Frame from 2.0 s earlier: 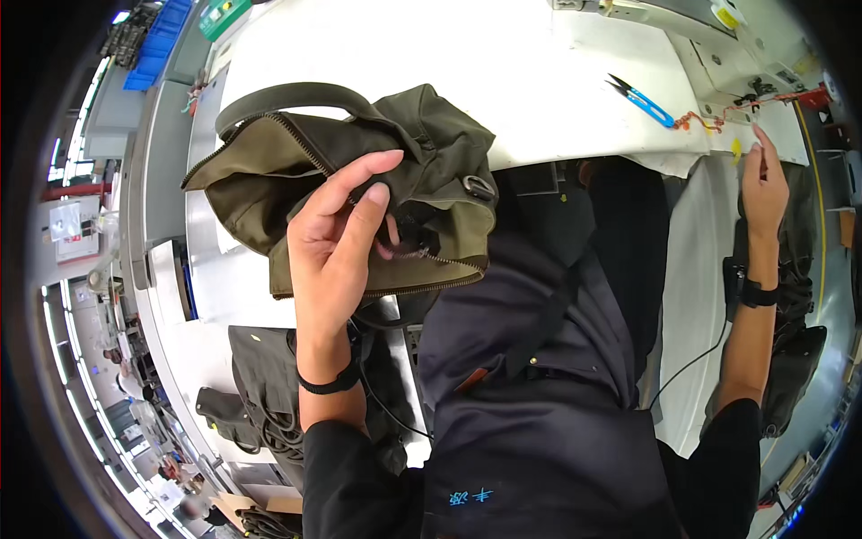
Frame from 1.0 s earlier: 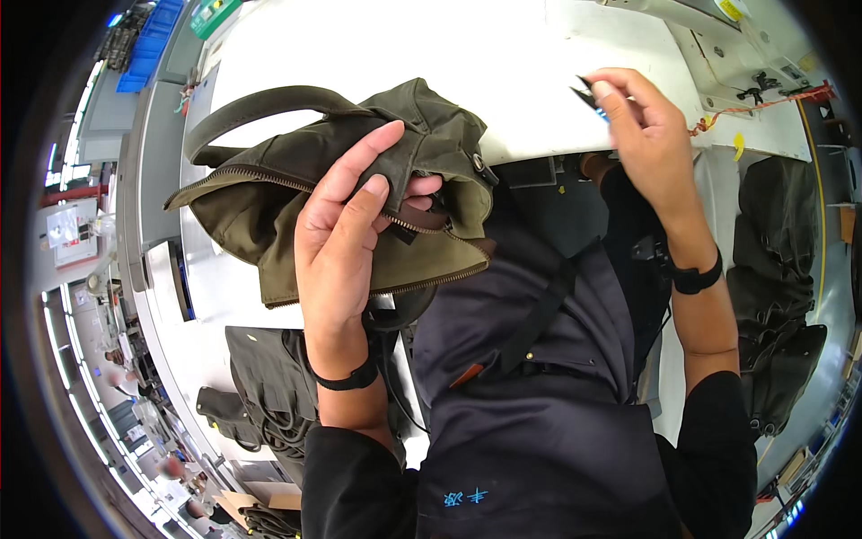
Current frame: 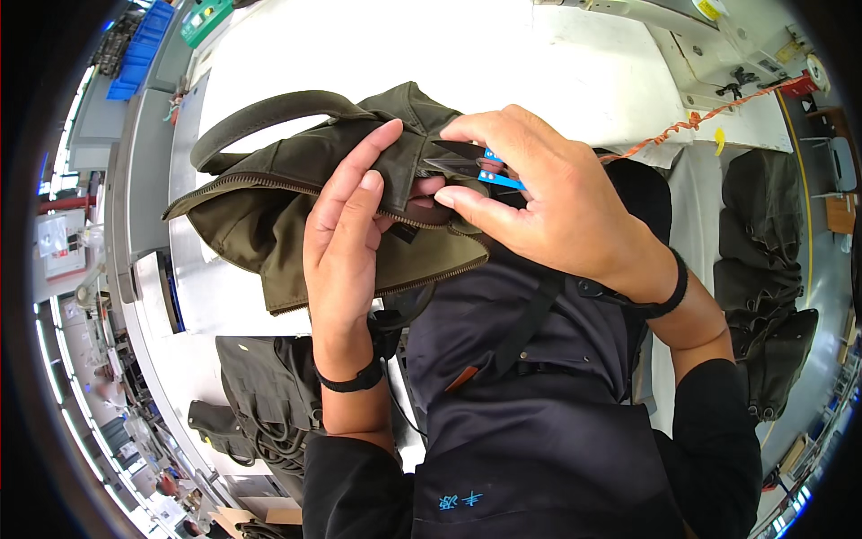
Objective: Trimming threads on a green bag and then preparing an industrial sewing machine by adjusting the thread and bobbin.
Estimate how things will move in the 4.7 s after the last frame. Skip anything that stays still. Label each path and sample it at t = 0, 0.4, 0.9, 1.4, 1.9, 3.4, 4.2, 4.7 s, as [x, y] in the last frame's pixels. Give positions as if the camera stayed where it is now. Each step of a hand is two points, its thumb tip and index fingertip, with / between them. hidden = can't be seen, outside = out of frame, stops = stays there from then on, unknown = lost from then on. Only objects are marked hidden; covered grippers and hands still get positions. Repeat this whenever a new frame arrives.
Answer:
olive green zippered bag: [343, 197] [343, 197] [342, 197] [351, 175] [352, 178] [361, 209] stops
blue thread snips: [485, 167] [464, 180] [486, 174] [498, 87] [488, 99] [451, 205] [463, 209] [448, 216]
left hand: [370, 171]/[394, 127] [375, 178]/[393, 132] [386, 204]/[395, 130] [420, 76]/[376, 121] [407, 87]/[379, 126] [390, 212]/[373, 159] [391, 198]/[379, 157] [389, 203]/[380, 169]
right hand: [460, 192]/[463, 141] [466, 195]/[448, 157] [474, 181]/[465, 149] [455, 124]/[454, 126] [450, 132]/[443, 127] [463, 213]/[452, 180] [453, 217]/[452, 189] [457, 228]/[456, 198]

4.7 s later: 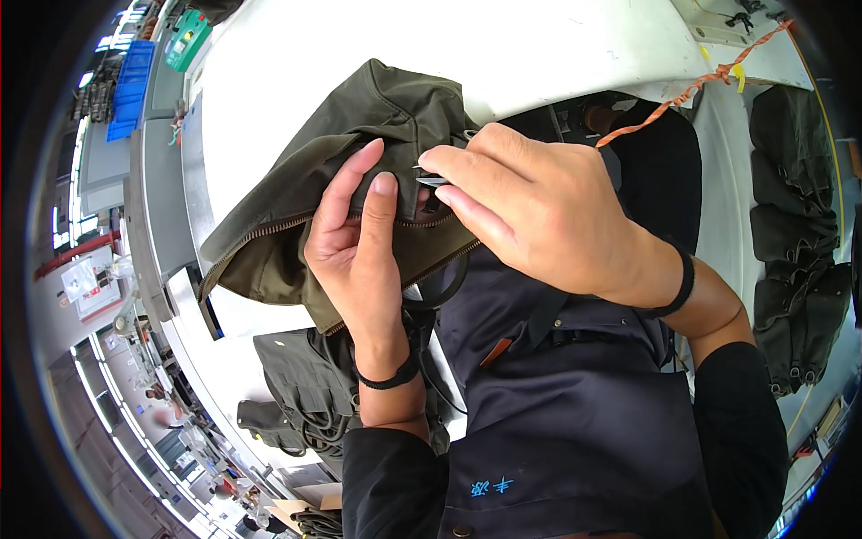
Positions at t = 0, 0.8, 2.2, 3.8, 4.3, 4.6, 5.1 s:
blue thread snips: [455, 185] [479, 189] [476, 189] [486, 185] [478, 189] [482, 180] [475, 180]
right hand: [459, 197]/[450, 165] [463, 200]/[464, 167] [458, 198]/[464, 171] [461, 202]/[471, 168] [462, 198]/[465, 172] [452, 205]/[460, 168] [446, 206]/[457, 166]

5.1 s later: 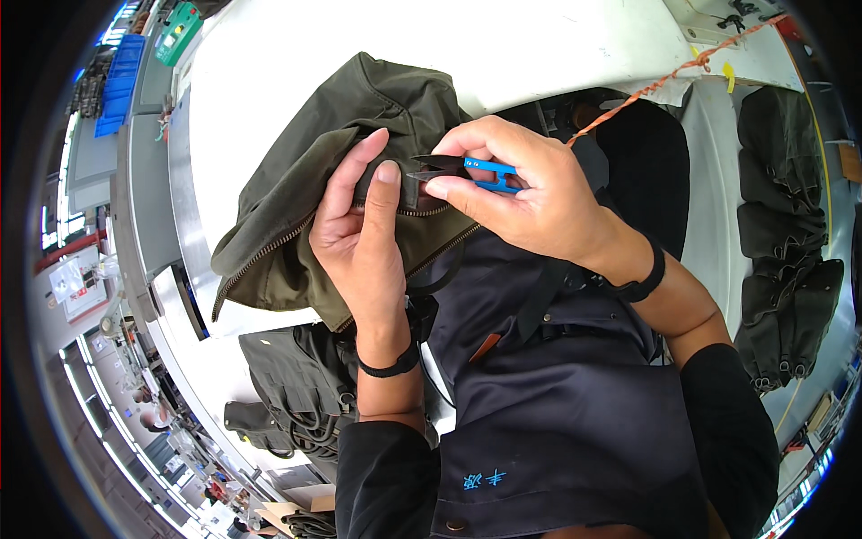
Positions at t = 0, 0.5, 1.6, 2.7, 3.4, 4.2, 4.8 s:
blue thread snips: [469, 171] [505, 146] [485, 148] [471, 153] [483, 147] [469, 156] [479, 161]
left hand: [385, 170]/[369, 138] [382, 161]/[378, 127] [389, 184]/[374, 128] [402, 172]/[371, 117] [406, 177]/[372, 121] [404, 184]/[368, 126] [405, 186]/[369, 130]
right hand: [439, 197]/[451, 157] [467, 167]/[476, 124] [453, 163]/[466, 153] [445, 167]/[465, 136] [451, 161]/[477, 136] [438, 175]/[463, 138] [448, 170]/[471, 142]

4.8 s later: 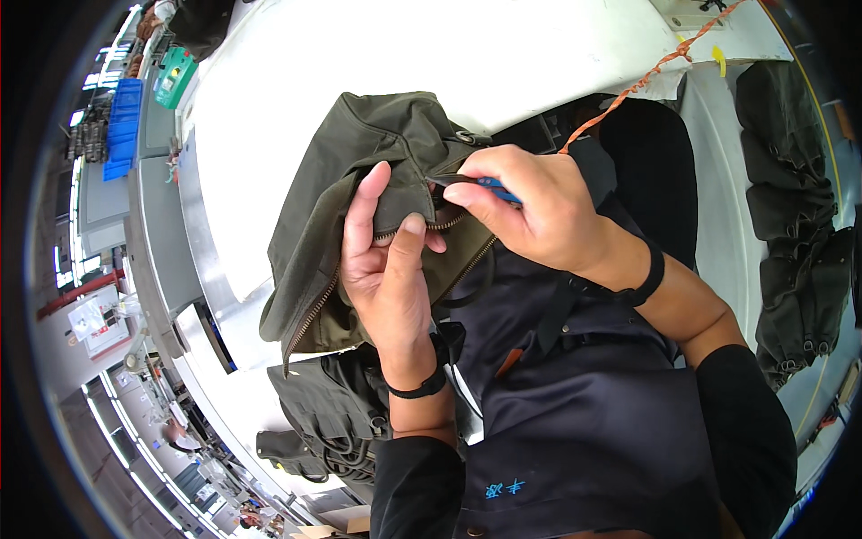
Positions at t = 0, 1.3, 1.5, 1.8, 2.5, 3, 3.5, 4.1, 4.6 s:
olive green zippered bag: [370, 218] [356, 213] [344, 206] [344, 197] [335, 168] [336, 158] [337, 161] [340, 171] [336, 173]
blue thread snips: [482, 189] [477, 155] [470, 146] [473, 87] [427, 57] [427, 55] [398, 41] [401, 45] [414, 79]
left hand: [415, 219]/[374, 167] [336, 202]/[324, 140] [319, 162]/[322, 125] [350, 101]/[361, 89] [345, 80]/[373, 32] [342, 76]/[376, 38] [337, 82]/[363, 32] [342, 94]/[371, 44] [346, 84]/[371, 44]
right hand: [454, 200]/[473, 170] [432, 193]/[447, 123] [444, 149]/[443, 119] [433, 108]/[441, 96] [396, 90]/[402, 72] [407, 87]/[414, 76] [374, 74]/[392, 73] [392, 84]/[410, 74] [400, 100]/[387, 58]

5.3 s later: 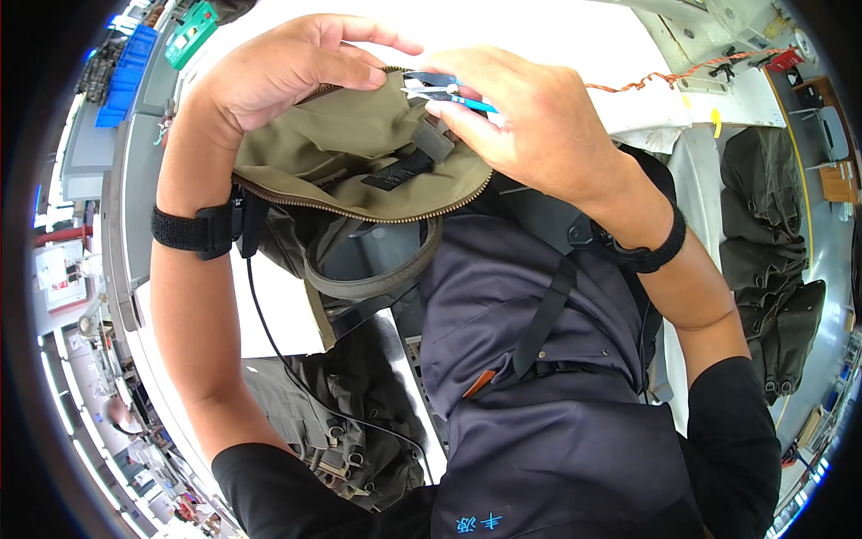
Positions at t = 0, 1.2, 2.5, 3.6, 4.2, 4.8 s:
olive green zippered bag: [353, 164] [358, 169] [346, 164] [449, 185] [554, 213] outside
blue thread snips: [455, 93] [451, 100] [590, 43] [597, 40] stops
left hand: [385, 80]/[412, 51] [387, 88]/[414, 56] [318, 102]/[328, 72] [491, 50]/[499, 33] [449, 49]/[460, 87] outside
right hand: [446, 111]/[438, 70] [433, 121]/[425, 73] [584, 47]/[587, 23] [434, 102]/[409, 119] [478, 87]/[455, 77] [474, 11]/[455, 14]

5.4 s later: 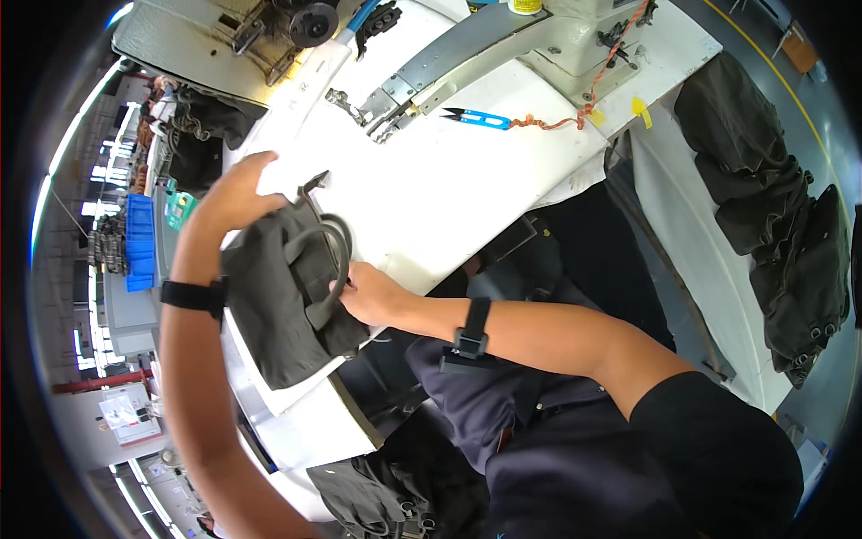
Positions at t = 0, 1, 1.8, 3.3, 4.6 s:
blue thread snips: [478, 119] [478, 119] [662, 220] hidden hidden
metal bobbin cover cap: [382, 128] [369, 124] [419, 198] stops
left hand: [288, 196]/[284, 154] [403, 134]/[356, 146] [387, 201]/[367, 157] [360, 131]/[355, 127] [460, 281]/[465, 264]
right hand: [331, 290]/[338, 290] [416, 220]/[418, 218] [666, 227]/[669, 219] [717, 107]/[725, 103] [642, 212]/[643, 208]

